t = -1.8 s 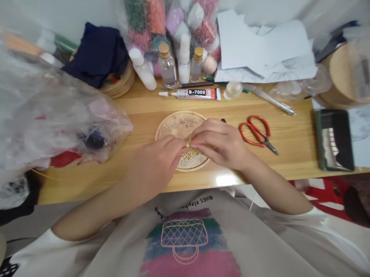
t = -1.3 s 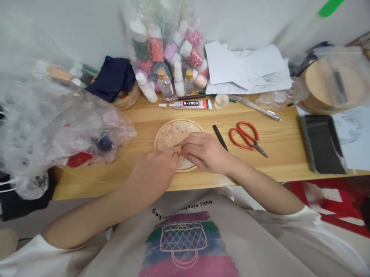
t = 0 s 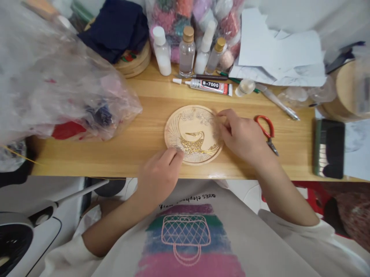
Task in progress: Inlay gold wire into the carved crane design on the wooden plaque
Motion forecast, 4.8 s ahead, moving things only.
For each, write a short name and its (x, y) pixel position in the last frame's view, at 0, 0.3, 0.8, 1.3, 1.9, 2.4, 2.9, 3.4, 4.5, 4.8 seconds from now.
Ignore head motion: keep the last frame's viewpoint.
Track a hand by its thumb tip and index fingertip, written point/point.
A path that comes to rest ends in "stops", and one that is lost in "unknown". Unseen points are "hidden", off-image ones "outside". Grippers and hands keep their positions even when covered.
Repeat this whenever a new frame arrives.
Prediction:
black tweezers: (234, 121) (234, 121) (234, 121) (234, 121) (234, 121) (237, 127) (242, 130) (242, 127) (228, 142) (232, 138)
gold wire strand: (23, 156) (36, 151) hidden outside (43, 151) (97, 116) (112, 124) (100, 121) (100, 132) (102, 131)
left hand: (178, 155)/(181, 156) (178, 156)/(181, 157) (141, 131)/(147, 140) (110, 203)/(121, 213) unknown
right hand: (222, 125)/(218, 118) (221, 133)/(222, 120) (218, 126)/(215, 121) (219, 126)/(215, 121) (217, 126)/(215, 125) (235, 133)/(234, 131) (236, 144)/(239, 141) (228, 131)/(230, 134) (217, 143)/(219, 144) (224, 136)/(225, 141)

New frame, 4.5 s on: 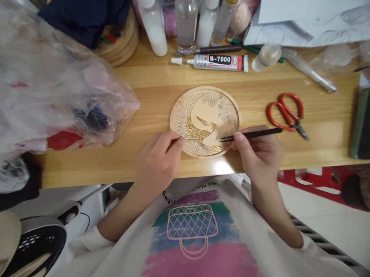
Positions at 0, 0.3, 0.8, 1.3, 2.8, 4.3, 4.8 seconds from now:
black tweezers: (251, 135) (259, 130) (267, 123) (268, 132) (238, 160) (220, 155) (249, 160)
gold wire strand: (95, 140) (98, 138) (99, 136) (100, 134) (82, 139) (97, 141) (99, 139)
left hand: (179, 143)/(184, 144) (180, 143)/(184, 142) (185, 141)/(190, 139) (190, 143)/(192, 143) (193, 145)/(194, 154) (192, 149)/(190, 157) (188, 148)/(191, 151)
right hand: (233, 135)/(235, 135) (244, 127)/(244, 132) (254, 118)/(254, 123) (247, 124)/(259, 131) (219, 154)/(220, 146) (209, 151)/(204, 152) (229, 153)/(234, 138)

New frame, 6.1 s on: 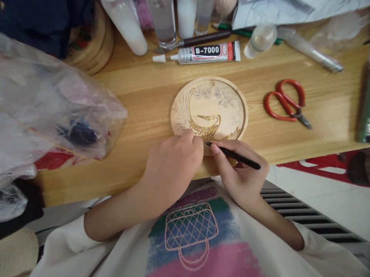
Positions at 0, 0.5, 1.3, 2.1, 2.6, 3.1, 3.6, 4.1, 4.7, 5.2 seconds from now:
black tweezers: (234, 155) (233, 154) (231, 155) (231, 156) (233, 157) (230, 156) (231, 157) (228, 159) (226, 162) (227, 162)
gold wire strand: (78, 155) (75, 153) (76, 154) (75, 149) (75, 149) (75, 150) (74, 149) (74, 146) (78, 148) (84, 138)
left hand: (185, 148)/(187, 157) (186, 148)/(186, 157) (186, 149)/(185, 157) (184, 143)/(184, 153) (184, 145)/(183, 157) (186, 144)/(185, 157) (186, 146)/(186, 157) (185, 143)/(185, 157) (183, 145)/(186, 157) (184, 138)/(181, 148)
right hand: (213, 149)/(211, 148) (213, 148)/(211, 147) (212, 149)/(210, 148) (213, 150)/(210, 149) (213, 151)/(211, 149) (211, 150)/(209, 148) (211, 150)/(210, 148) (208, 150)/(206, 149) (208, 154)/(204, 150) (208, 155)/(206, 151)

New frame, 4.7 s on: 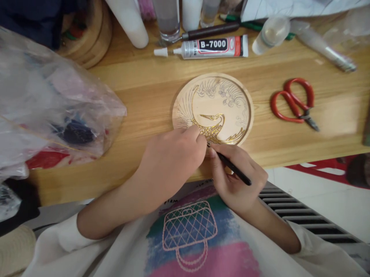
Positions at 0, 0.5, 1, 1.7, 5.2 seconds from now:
black tweezers: (230, 165) (230, 164) (230, 163) (232, 163) (250, 172)
gold wire strand: (72, 148) (79, 137) (95, 115) (140, 58) (143, 53)
left hand: (185, 145)/(187, 157) (186, 138)/(183, 149) (190, 130)/(183, 142) (194, 121)/(189, 127) (199, 118)/(191, 120)
right hand: (210, 156)/(207, 151) (210, 156)/(208, 152) (211, 155)/(210, 153) (211, 155)/(211, 152) (221, 163)/(221, 158)

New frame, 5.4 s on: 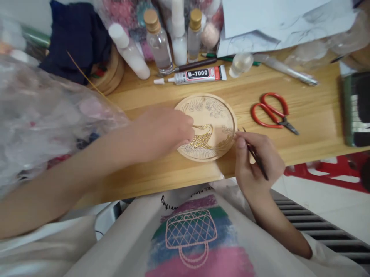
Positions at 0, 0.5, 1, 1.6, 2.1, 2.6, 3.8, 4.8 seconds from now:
round wooden crane plaque: (204, 127) (200, 131) (202, 134) stops
black tweezers: (254, 155) (241, 139) (243, 135) (243, 136) (264, 142) (238, 171) (233, 181) (241, 163)
gold wire strand: (98, 91) (70, 74) (88, 84) (104, 96) (102, 89) (63, 75) (37, 135) (97, 104)
left hand: (183, 136)/(177, 144) (191, 145)/(189, 148) (199, 154)/(197, 158) (195, 150)/(192, 160) (193, 150)/(191, 161) (207, 157)/(198, 164) (197, 160)/(198, 168) (201, 149)/(198, 155)
right hand: (237, 145)/(233, 138) (233, 136)/(228, 125) (233, 132)/(227, 122) (233, 132)/(228, 122) (251, 137)/(246, 125) (218, 164)/(216, 168) (209, 168)/(206, 172) (226, 155)/(223, 155)

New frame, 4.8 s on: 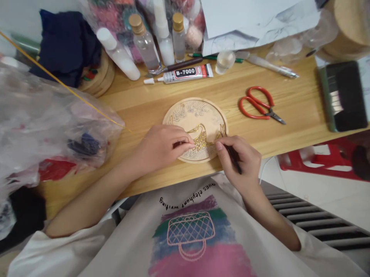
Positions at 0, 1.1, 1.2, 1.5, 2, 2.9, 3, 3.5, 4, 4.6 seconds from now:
black tweezers: (232, 154) (227, 155) (227, 155) (227, 156) (227, 156) (218, 161) stops
gold wire strand: (87, 102) (108, 145) (108, 142) (129, 171) (112, 154) (163, 87) (177, 87) (196, 86) (204, 84) (199, 78)
left hand: (193, 143)/(191, 150) (193, 145)/(194, 147) (193, 145)/(194, 147) (193, 144)/(196, 146) (193, 142)/(195, 146) (196, 143)/(193, 145) (197, 143)/(193, 145) (197, 144)/(194, 145) (199, 142)/(195, 143) (201, 140)/(194, 143)
right hand: (218, 147)/(214, 148) (216, 150)/(212, 148) (216, 150)/(213, 148) (215, 151)/(212, 148) (215, 150)/(212, 148) (211, 159)/(201, 153) stops

